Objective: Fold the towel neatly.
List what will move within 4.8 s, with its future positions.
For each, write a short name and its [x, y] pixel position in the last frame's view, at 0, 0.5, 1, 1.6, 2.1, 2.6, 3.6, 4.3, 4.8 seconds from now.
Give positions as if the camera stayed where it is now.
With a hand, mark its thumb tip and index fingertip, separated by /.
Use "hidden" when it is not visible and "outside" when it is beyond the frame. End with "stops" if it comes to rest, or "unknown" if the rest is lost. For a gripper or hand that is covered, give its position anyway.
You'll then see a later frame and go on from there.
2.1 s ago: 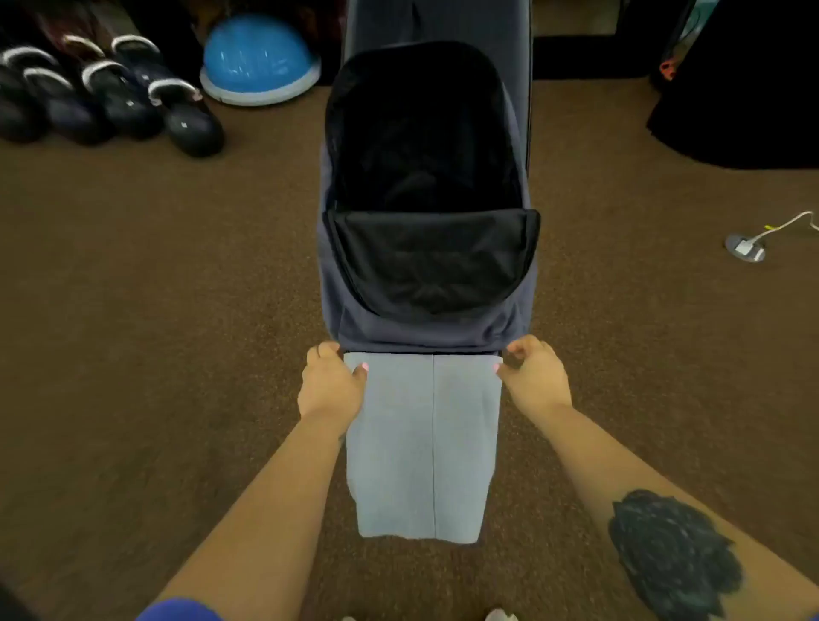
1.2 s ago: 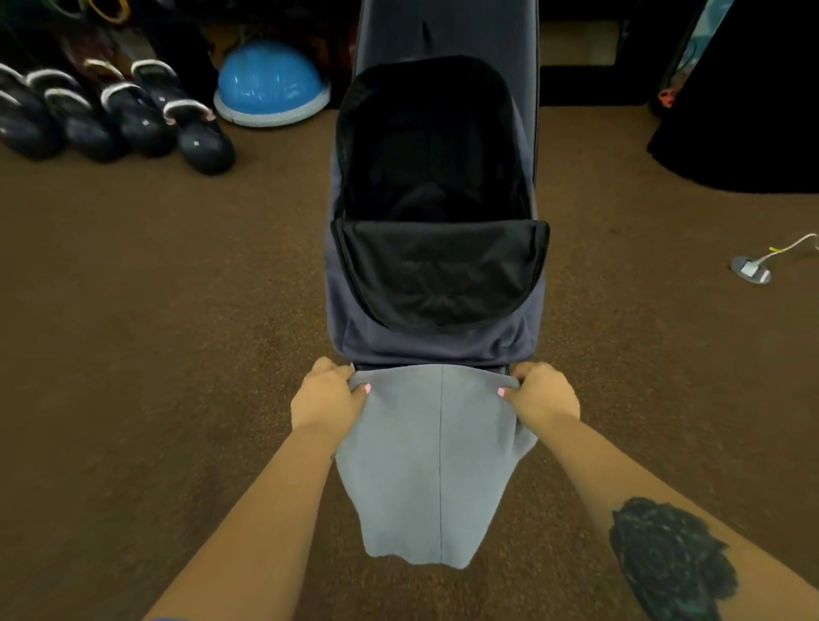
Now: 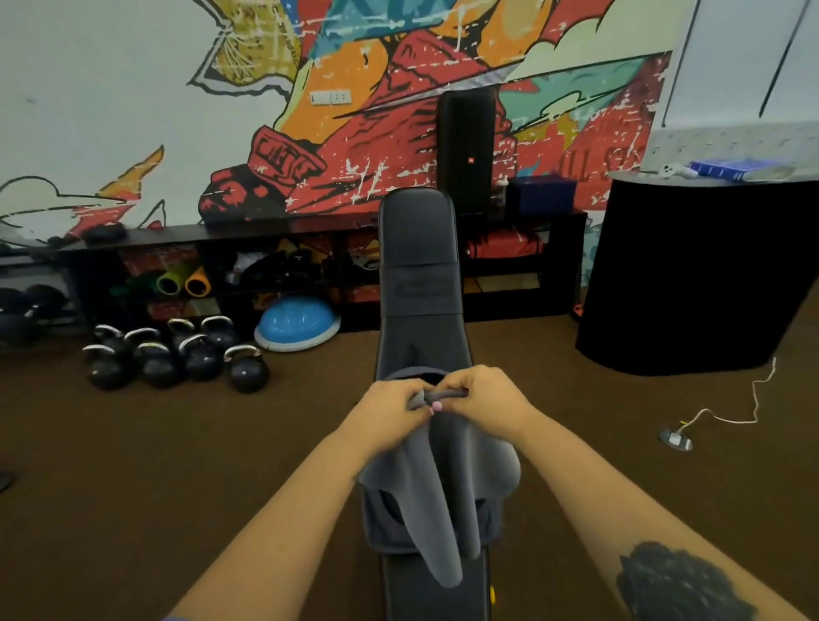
gray towel: [442, 474] [429, 444] [409, 438] [418, 445] [393, 424] [400, 397] [410, 397] [402, 408] [430, 382]
left hand: [434, 406]/[436, 395] [408, 368]/[402, 371] [364, 357]/[361, 361] [408, 366]/[411, 333] [384, 380]/[381, 363] [380, 332]/[376, 332] [413, 332]/[411, 331] [411, 309]/[403, 313] [406, 386]/[395, 367]
right hand: [432, 404]/[437, 407] [434, 397]/[460, 394] [466, 379]/[480, 369] [412, 363]/[405, 344] [421, 348]/[422, 352] [440, 339]/[450, 345] [423, 321]/[415, 332] [405, 318]/[388, 318] [448, 278]/[429, 278]

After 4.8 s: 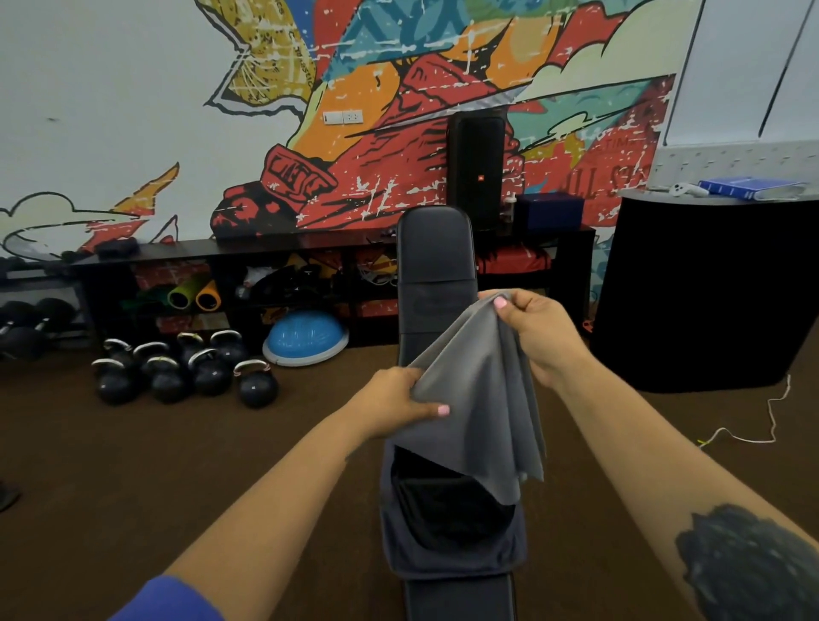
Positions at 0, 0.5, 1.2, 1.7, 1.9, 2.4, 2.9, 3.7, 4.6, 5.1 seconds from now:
gray towel: [476, 403] [467, 394] [437, 399] [440, 394] [438, 394] [444, 435] [455, 566] [475, 575] outside outside
left hand: [450, 407]/[436, 387] [400, 347]/[385, 341] [386, 325]/[392, 282] [379, 339]/[369, 329] [383, 350]/[366, 337] [345, 389]/[348, 380] [374, 538]/[378, 538] [407, 612]/[408, 604] outside outside
right hand: [493, 298]/[475, 298] [539, 304]/[537, 311] [515, 328]/[522, 336] [526, 337]/[531, 342] [531, 334]/[531, 341] [510, 354]/[512, 358] [540, 544]/[538, 551] [544, 595]/[545, 597] outside outside

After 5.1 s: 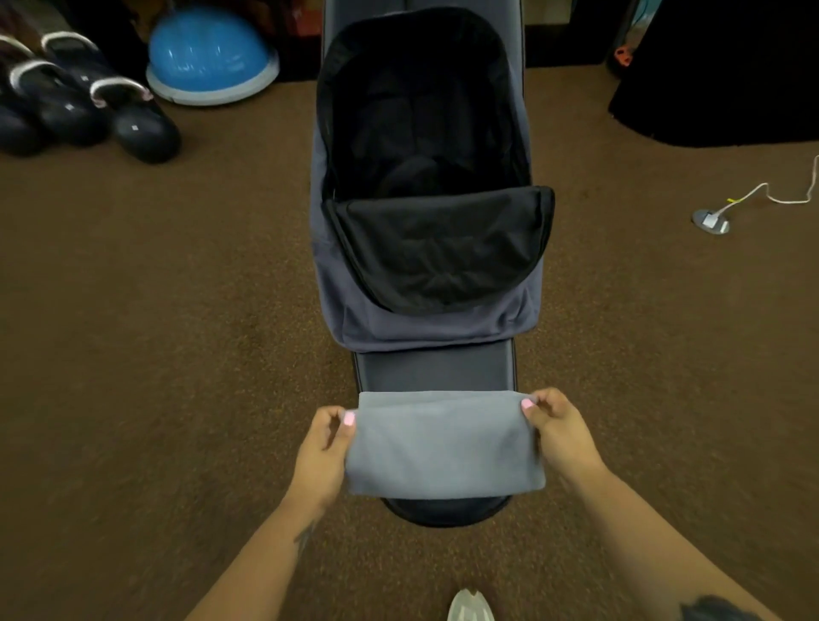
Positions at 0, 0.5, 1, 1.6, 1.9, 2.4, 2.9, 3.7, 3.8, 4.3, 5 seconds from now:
gray towel: [443, 446] [443, 437] [443, 436] [439, 437] [441, 438] [430, 435] [432, 444] [448, 438] [448, 438] [460, 448] [463, 435]
left hand: [355, 414]/[357, 425] [367, 420]/[358, 431] [364, 417]/[352, 423] [418, 441]/[409, 390] [378, 412]/[346, 380] [381, 473]/[365, 463] [377, 499]/[359, 499] [412, 473]/[427, 457] [413, 469]/[416, 478] [428, 482]/[430, 456] [434, 414]/[427, 418]
right hand: [524, 401]/[525, 414] [519, 389]/[518, 398] [519, 389]/[521, 397] [458, 429]/[466, 387] [503, 425]/[538, 412] [482, 374]/[490, 349] [450, 485]/[427, 436] [458, 497]/[435, 467] [474, 474]/[462, 456] [494, 441]/[490, 457] [490, 418]/[510, 402]

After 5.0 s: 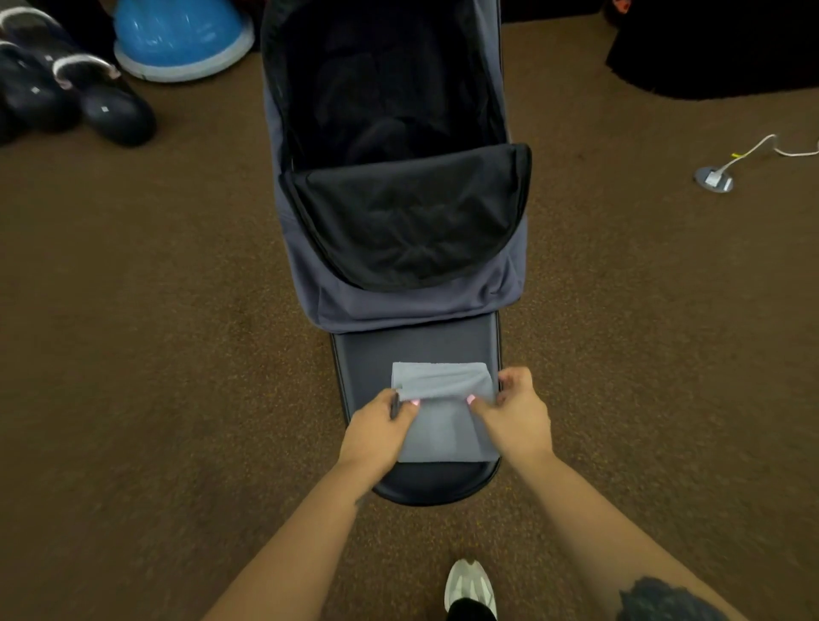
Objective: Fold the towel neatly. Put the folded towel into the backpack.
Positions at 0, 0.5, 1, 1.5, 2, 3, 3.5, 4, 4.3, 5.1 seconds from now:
gray towel: [444, 414] [446, 409] [445, 406] [449, 405] [440, 406] [441, 398] [463, 294] [457, 164] [406, 68] [378, 40]
left hand: [413, 394]/[407, 397] [408, 380]/[401, 396] [408, 382]/[398, 384] [429, 402]/[435, 394] [443, 410]/[435, 361] [439, 400]/[432, 366] [480, 291]/[453, 225] [445, 184]/[433, 160] [392, 95]/[379, 73] [392, 149]/[375, 121]
right hand: [472, 395]/[493, 378] [468, 371]/[479, 370] [469, 365]/[473, 356] [478, 366]/[477, 354] [449, 407]/[447, 361] [444, 409]/[449, 382] [463, 310]/[481, 297] [462, 167]/[453, 149] [416, 64]/[419, 55] [400, 33]/[390, 30]

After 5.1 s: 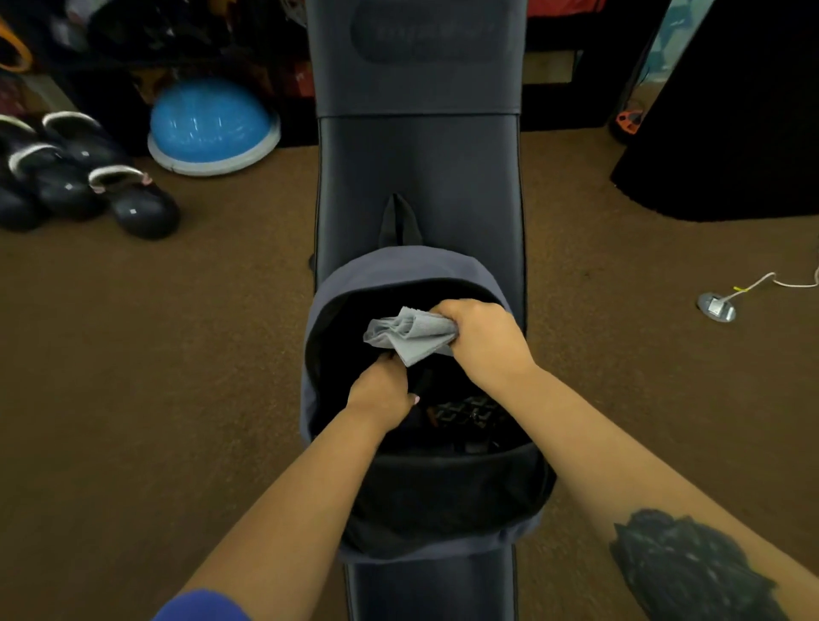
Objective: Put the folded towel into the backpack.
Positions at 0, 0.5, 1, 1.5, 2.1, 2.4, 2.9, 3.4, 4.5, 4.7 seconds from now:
gray towel: [416, 334] [405, 340] [383, 398] [384, 402] hidden hidden hidden hidden [373, 369] [373, 369]
left hand: [419, 394]/[403, 352] [427, 414]/[421, 414] [428, 424]/[422, 431] [431, 423]/[431, 415] [402, 360]/[406, 352] [405, 370]/[407, 341] [443, 429]/[441, 396] [438, 468]/[423, 437] [425, 412]/[393, 369] [415, 405]/[384, 370]
right hand: [437, 333]/[428, 322] [434, 326]/[424, 327] [399, 378]/[393, 379] [395, 396]/[396, 399] [408, 358]/[421, 349] [452, 342]/[447, 341] [468, 389]/[446, 382] [487, 423]/[484, 430] [412, 377]/[423, 375] [439, 365]/[438, 375]

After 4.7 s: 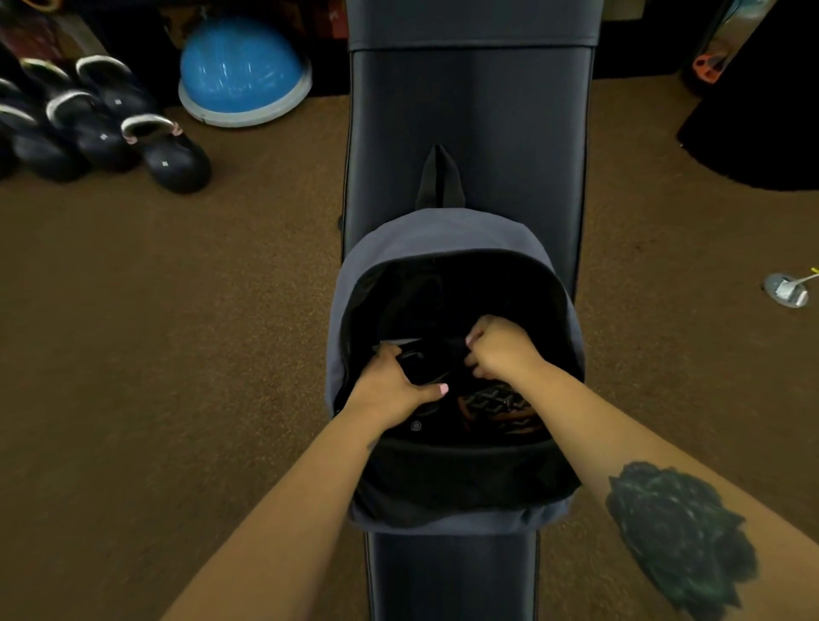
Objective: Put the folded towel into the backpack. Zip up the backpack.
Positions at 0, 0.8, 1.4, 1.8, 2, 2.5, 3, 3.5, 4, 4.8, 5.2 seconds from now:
blue-gray backpack: [457, 375] [457, 375] [457, 375] [457, 375] [457, 375] [457, 375] [457, 375] [457, 375] [468, 369] stops
patterned pouch with brown trim: [496, 406] [497, 405] [490, 420] [485, 418] [485, 418] [487, 419] [496, 417] stops
left hand: [444, 386]/[412, 345] [457, 392]/[427, 359] [459, 387]/[415, 345] [456, 392]/[417, 349] [444, 398]/[416, 352] [444, 404]/[404, 343] [396, 368]/[400, 347] [296, 431]/[307, 412] [339, 397]/[326, 400] [322, 406]/[320, 408] [353, 425]/[333, 421]
right hand: [472, 343]/[470, 354] [509, 385]/[506, 383] [507, 395]/[504, 391] [502, 397]/[499, 384] [506, 396]/[501, 382] [505, 403]/[503, 388] [484, 370]/[485, 363] [394, 387]/[392, 394] [327, 448]/[345, 407] [354, 418]/[347, 399] [353, 423]/[349, 402]

